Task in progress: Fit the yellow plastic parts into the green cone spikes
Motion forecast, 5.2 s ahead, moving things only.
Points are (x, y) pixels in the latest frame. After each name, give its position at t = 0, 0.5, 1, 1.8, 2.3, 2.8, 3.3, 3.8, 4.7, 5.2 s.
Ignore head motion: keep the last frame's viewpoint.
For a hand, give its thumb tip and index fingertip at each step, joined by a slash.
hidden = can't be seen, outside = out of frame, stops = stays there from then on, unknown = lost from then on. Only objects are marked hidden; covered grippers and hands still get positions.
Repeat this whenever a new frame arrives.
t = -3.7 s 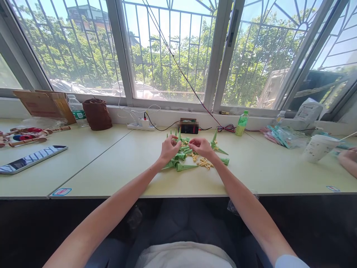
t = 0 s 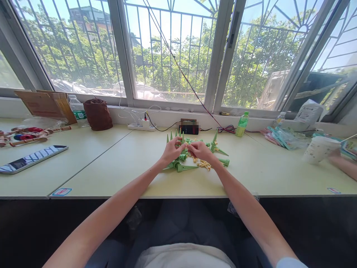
green cone spike: (182, 141) (183, 141) (181, 140) (181, 140) (182, 140) (181, 140) (183, 141) (182, 139) (166, 132) (172, 143)
left hand: (187, 144)/(184, 141) (187, 144)/(184, 142) (185, 142)/(183, 142) (185, 142)/(184, 143) (187, 143)/(184, 144) (186, 143)/(184, 144) (187, 143)/(184, 142) (187, 143)/(185, 141) (170, 131)/(169, 133) (176, 143)/(174, 146)

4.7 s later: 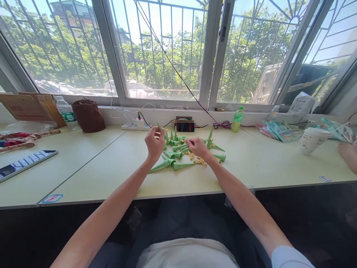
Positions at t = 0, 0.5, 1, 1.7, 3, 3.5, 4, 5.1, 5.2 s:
green cone spike: (160, 131) (167, 142) (168, 142) (168, 144) hidden hidden hidden hidden hidden
left hand: (164, 130)/(164, 131) (172, 142)/(170, 145) (171, 142)/(171, 142) (170, 143)/(172, 141) (198, 134)/(196, 131) unknown
right hand: (185, 140)/(192, 148) (185, 140)/(191, 149) (185, 142)/(191, 150) (184, 143)/(190, 151) (179, 155)/(180, 160) (178, 156)/(180, 161) (179, 155)/(181, 160) (192, 143)/(195, 147) (193, 145)/(194, 147)

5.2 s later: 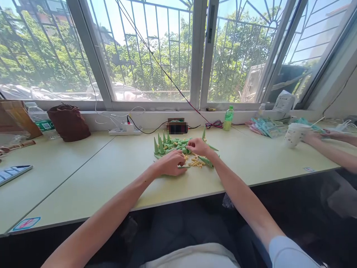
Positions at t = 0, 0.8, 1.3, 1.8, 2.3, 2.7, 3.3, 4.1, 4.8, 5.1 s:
green cone spike: (182, 167) (172, 146) (171, 144) (171, 144) (171, 144) (170, 144) (172, 144) (176, 146) (177, 145) (179, 143)
small yellow plastic part: hidden (189, 157) (183, 145) (181, 145) (181, 144) (181, 145) (179, 146) (179, 147) (180, 147) (183, 144)
left hand: (186, 170)/(179, 170) (178, 143)/(174, 146) (176, 141)/(170, 146) (176, 143)/(171, 148) (176, 142)/(170, 147) (174, 142)/(169, 148) (175, 142)/(170, 148) (178, 146)/(174, 150) (179, 145)/(176, 148) (175, 140)/(175, 141)
right hand: (187, 148)/(189, 150) (193, 162)/(191, 159) (183, 146)/(184, 144) (181, 146)/(182, 144) (181, 145)/(183, 145) (181, 147)/(182, 145) (180, 149)/(179, 146) (181, 149)/(183, 154) (179, 149)/(185, 155) (183, 142)/(184, 147)

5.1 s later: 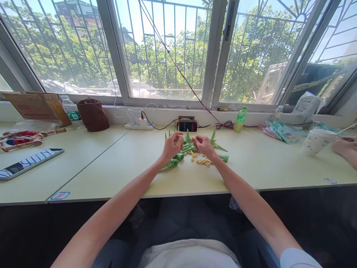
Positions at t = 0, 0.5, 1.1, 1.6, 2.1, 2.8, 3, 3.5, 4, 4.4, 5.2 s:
small yellow plastic part: (192, 141) (190, 141) (190, 141) (190, 140) (191, 141) (192, 140) (192, 139) (192, 139) (185, 138) (185, 138) (188, 140)
left hand: (184, 136)/(185, 137) (188, 138)/(186, 139) (190, 145)/(186, 138) (182, 133)/(182, 150) (185, 137)/(188, 148) (190, 146)/(187, 146) (191, 144)/(192, 144) (189, 142)/(188, 138) (186, 138)/(182, 138) (186, 140)/(181, 138) (188, 144)/(183, 141)
right hand: (192, 138)/(193, 144) (190, 141)/(192, 146) (189, 139)/(193, 147) (190, 138)/(193, 144) (190, 139)/(194, 145) (190, 137)/(197, 144) (190, 137)/(198, 144) (191, 138)/(197, 144) (184, 138)/(192, 143) (184, 138)/(193, 142) (187, 137)/(192, 146)

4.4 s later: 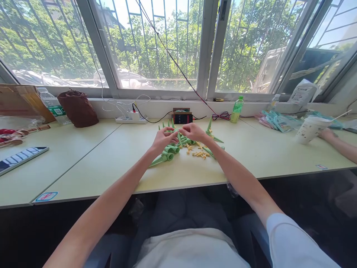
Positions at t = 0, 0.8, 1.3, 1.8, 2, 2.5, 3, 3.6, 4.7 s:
green cone spike: (179, 138) (179, 134) (180, 134) (179, 134) (180, 136) (180, 135) (182, 130) (181, 135) (177, 133)
left hand: (180, 133)/(175, 131) (182, 136)/(177, 134) (179, 130)/(176, 128) (178, 128)/(179, 136) (181, 131)/(181, 134) (184, 140)/(180, 127) (181, 132)/(175, 121) (182, 133)/(180, 133) (175, 126)/(176, 135)
right hand: (177, 130)/(188, 135) (181, 130)/(186, 139) (182, 127)/(187, 136) (180, 130)/(185, 137) (181, 131)/(186, 138) (181, 132)/(187, 139) (184, 126)/(189, 135) (182, 131)/(187, 138) (182, 130)/(187, 138)

